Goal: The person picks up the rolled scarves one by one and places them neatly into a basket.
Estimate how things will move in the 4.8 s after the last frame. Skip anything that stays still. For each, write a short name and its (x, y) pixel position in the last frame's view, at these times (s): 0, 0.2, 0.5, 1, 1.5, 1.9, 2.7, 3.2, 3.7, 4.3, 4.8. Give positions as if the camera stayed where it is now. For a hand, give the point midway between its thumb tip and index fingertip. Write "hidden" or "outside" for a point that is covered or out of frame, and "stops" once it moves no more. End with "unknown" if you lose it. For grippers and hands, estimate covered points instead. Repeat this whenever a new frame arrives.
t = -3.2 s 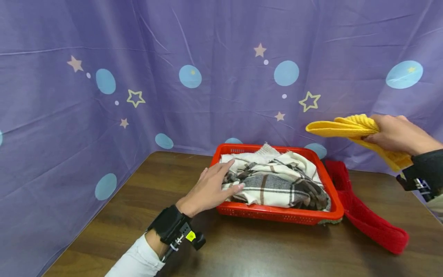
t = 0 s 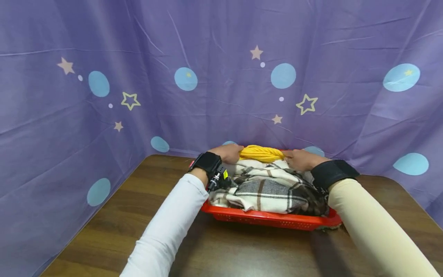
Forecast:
left hand: (237, 152) (236, 147) (231, 153) (230, 174) (233, 188) stops
right hand: (278, 154) (281, 152) (293, 162) (297, 177) (296, 182) (296, 183) (297, 184) (298, 183) (295, 194) (295, 191) (300, 185)

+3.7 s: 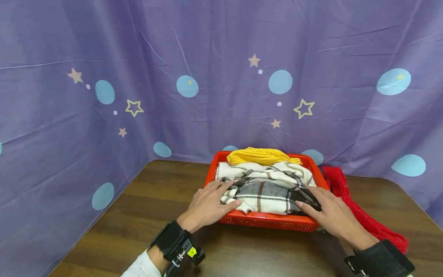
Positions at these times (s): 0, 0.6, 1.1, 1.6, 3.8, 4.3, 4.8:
red knitted scarf: (354, 208) (354, 208) (354, 208) (354, 208) hidden hidden (340, 194)
right hand: (294, 195) (294, 192) (298, 186) (296, 191) unknown

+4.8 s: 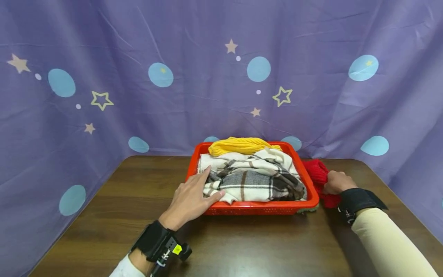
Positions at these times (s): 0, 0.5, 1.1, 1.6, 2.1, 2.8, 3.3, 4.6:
red knitted scarf: (320, 179) (320, 144) (257, 139) (251, 145) (250, 138) (249, 133) (249, 147) (244, 159)
left hand: (212, 179) (221, 165) (254, 139) (242, 143) (227, 138) (225, 133) (226, 148) (226, 159)
right hand: (325, 188) (327, 151) (263, 138) (252, 145) (254, 139) (262, 132) (257, 146) unknown

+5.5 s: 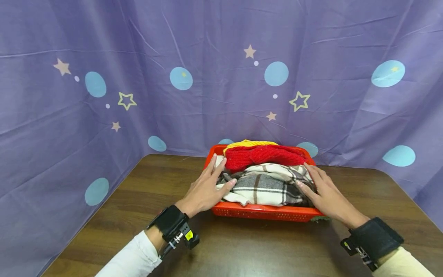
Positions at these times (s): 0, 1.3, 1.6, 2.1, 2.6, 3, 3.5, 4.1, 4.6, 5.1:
left hand: (226, 170) (228, 183) stops
right hand: (296, 172) (296, 176) (295, 176) (297, 176) (293, 183) (292, 186) (296, 179) (291, 190) (297, 184) (299, 186)

